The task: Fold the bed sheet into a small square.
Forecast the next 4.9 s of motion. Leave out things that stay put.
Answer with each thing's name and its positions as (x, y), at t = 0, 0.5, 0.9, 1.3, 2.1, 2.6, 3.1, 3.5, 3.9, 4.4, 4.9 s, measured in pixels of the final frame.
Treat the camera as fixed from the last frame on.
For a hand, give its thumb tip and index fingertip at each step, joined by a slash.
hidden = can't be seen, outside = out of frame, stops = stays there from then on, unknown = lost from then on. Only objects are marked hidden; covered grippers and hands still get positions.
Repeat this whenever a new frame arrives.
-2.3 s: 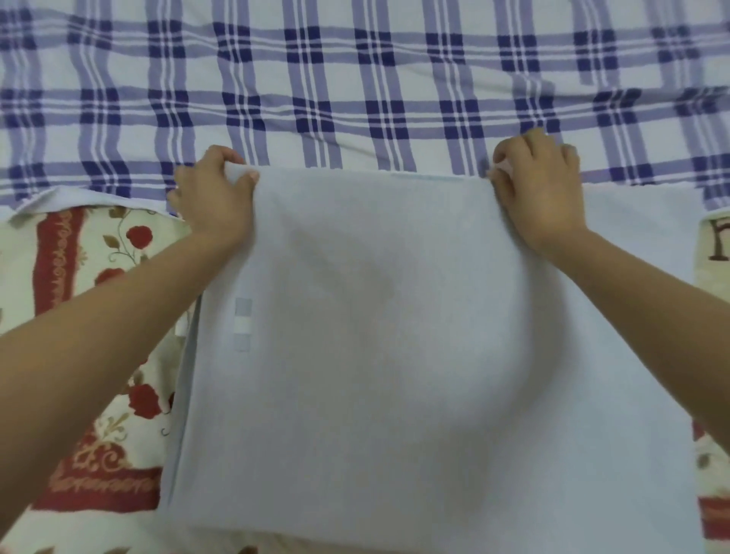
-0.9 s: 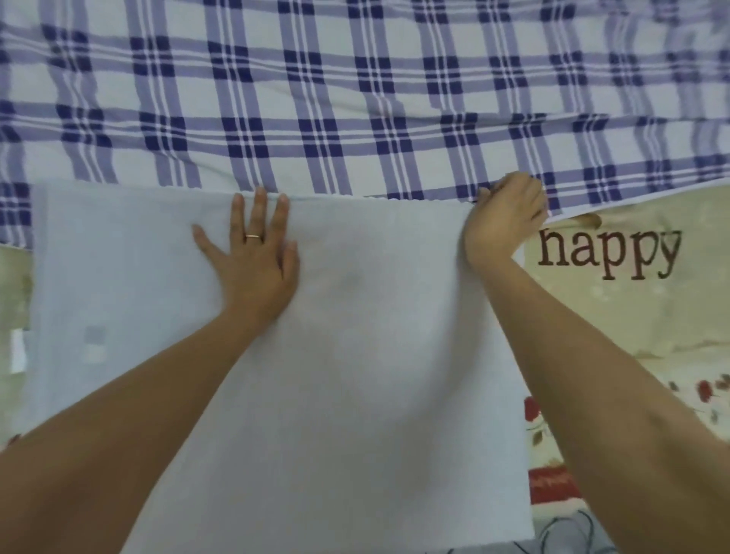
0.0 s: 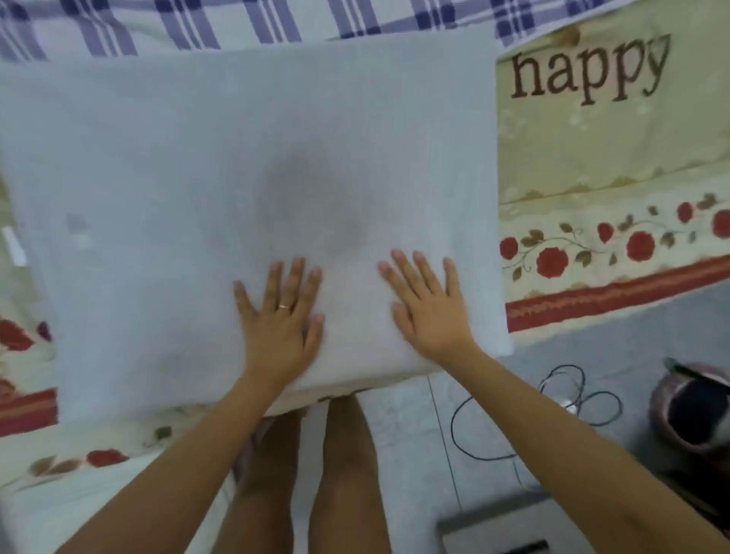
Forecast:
pale grey-white bed sheet: (262, 217) (270, 238) (158, 281) (145, 254) (126, 270) (122, 295) (119, 291) (116, 281) (121, 270) (131, 256) (130, 244)
left hand: (315, 311)/(309, 267) (312, 364)/(318, 323) (152, 305)/(217, 299) (155, 343)/(157, 311) (130, 358)/(105, 383) (85, 398)/(86, 394) (63, 389)/(70, 393) (97, 357)/(55, 336) (110, 344)/(58, 325) (114, 366)/(64, 345) (245, 369)/(211, 324)
right hand: (394, 300)/(387, 262) (484, 324)/(501, 328) (269, 319)/(304, 239) (121, 387)/(133, 362) (106, 98)/(94, 74) outside outside (50, 266)/(13, 238) outside (172, 132)/(159, 75) (176, 308)/(157, 270)

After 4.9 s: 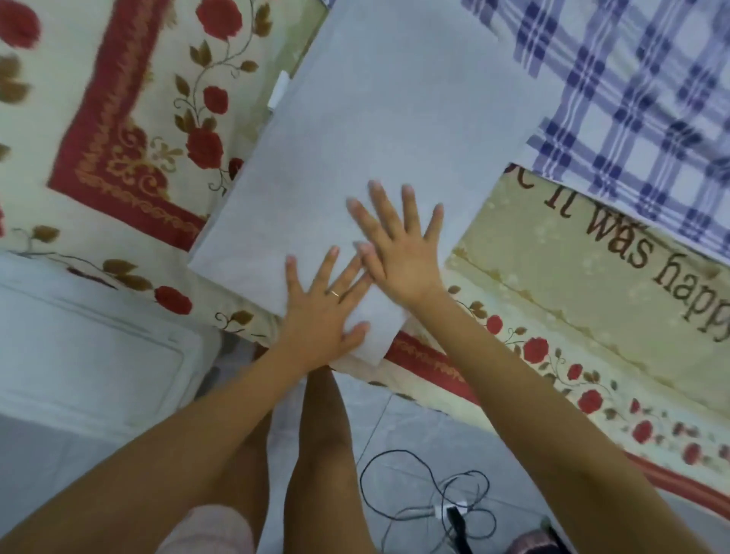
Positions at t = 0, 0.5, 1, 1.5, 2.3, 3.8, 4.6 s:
pale grey-white bed sheet: (376, 166) (378, 166) (371, 183) (363, 215) (392, 173) (382, 176) (381, 175)
left hand: (365, 317)/(368, 265) (235, 204)/(278, 177) (274, 145)/(331, 157) (278, 194)/(303, 194) (321, 169)/(304, 130) (383, 51)/(383, 10) (422, 127)/(439, 68)
right hand: (367, 236)/(370, 197) (438, 284)/(411, 238) (450, 273)/(404, 232) (419, 258)/(404, 259) (500, 180)/(558, 163) (534, 71)/(522, 122) (488, 113)/(511, 90)

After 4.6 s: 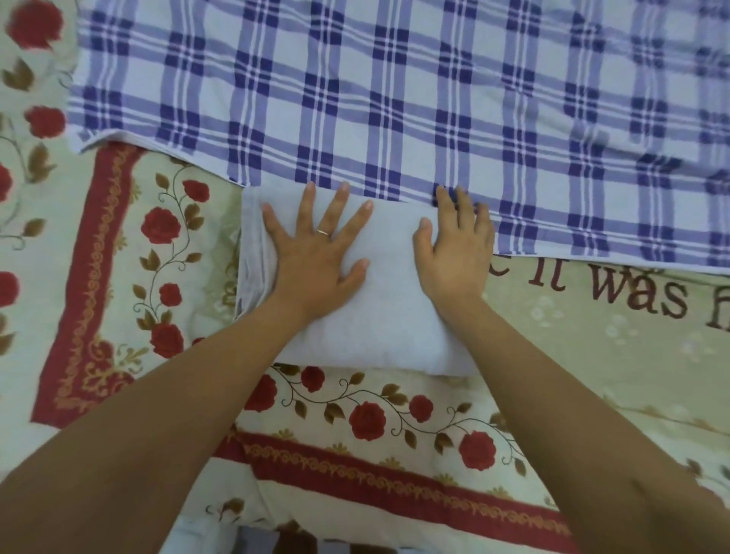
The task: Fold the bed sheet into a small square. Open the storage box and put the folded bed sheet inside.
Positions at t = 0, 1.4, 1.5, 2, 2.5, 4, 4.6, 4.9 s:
pale grey-white bed sheet: (365, 280) (200, 351) (194, 356) (186, 363) stops
white plastic storage box lid: (200, 539) (200, 539) (200, 539) (200, 539) (137, 501) (181, 341) (453, 328) (473, 341)
left hand: (365, 256)/(363, 201) (59, 382)/(5, 363) (84, 422)/(38, 376) outside outside unknown
right hand: (427, 221)/(445, 191) (261, 419)/(318, 399) (238, 454)/(275, 411) outside (182, 519)/(186, 467) outside (624, 498)/(624, 444) (422, 468)/(419, 405)

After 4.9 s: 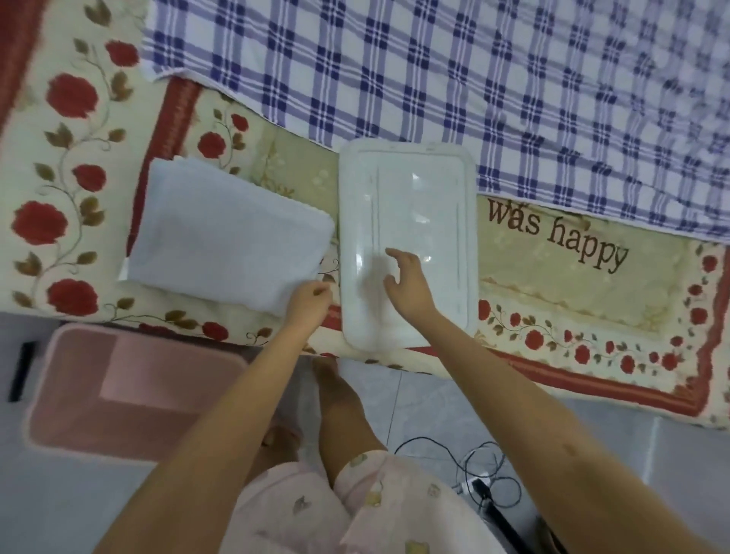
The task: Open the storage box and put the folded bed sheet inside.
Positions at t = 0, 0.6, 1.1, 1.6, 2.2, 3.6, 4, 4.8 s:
pale grey-white bed sheet: (226, 235) (218, 239) (198, 287) (119, 430) (170, 393) (160, 387) stops
left hand: (326, 289)/(335, 286) (246, 272)/(175, 283) (184, 321)/(167, 327) (97, 462)/(92, 468) (165, 418)/(146, 431) (178, 411)/(181, 393) (172, 351)/(182, 336) (359, 282)/(332, 264)
right hand: (389, 276)/(389, 251) (247, 236)/(267, 184) (211, 277)/(235, 254) (111, 419)/(129, 390) (174, 382)/(186, 365) (197, 386)/(184, 394) (211, 317)/(196, 293) (448, 279)/(477, 281)

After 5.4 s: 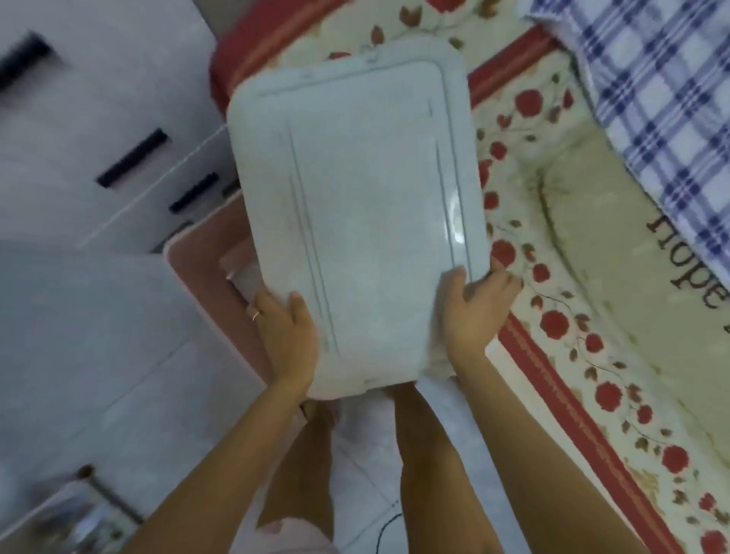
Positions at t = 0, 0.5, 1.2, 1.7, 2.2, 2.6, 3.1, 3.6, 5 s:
white plastic storage box lid: (363, 223) (264, 294) (287, 276) (294, 282) (300, 283) (295, 286) (298, 286) (297, 286) (277, 269)
left hand: (293, 291)/(266, 283) (190, 368)/(184, 369) (229, 341)/(225, 337) (234, 343)/(223, 344) (235, 344)/(224, 347) (262, 306)/(193, 280) (261, 303)/(191, 279) (261, 302)/(190, 278) (289, 342)/(254, 304)
right hand: (460, 269)/(484, 268) (309, 286)/(325, 269) (325, 276)/(337, 266) (330, 279)/(339, 271) (330, 266)/(339, 270) (261, 247)/(261, 212) (208, 230)/(208, 198) (209, 215)/(199, 208) (328, 339)/(331, 352)

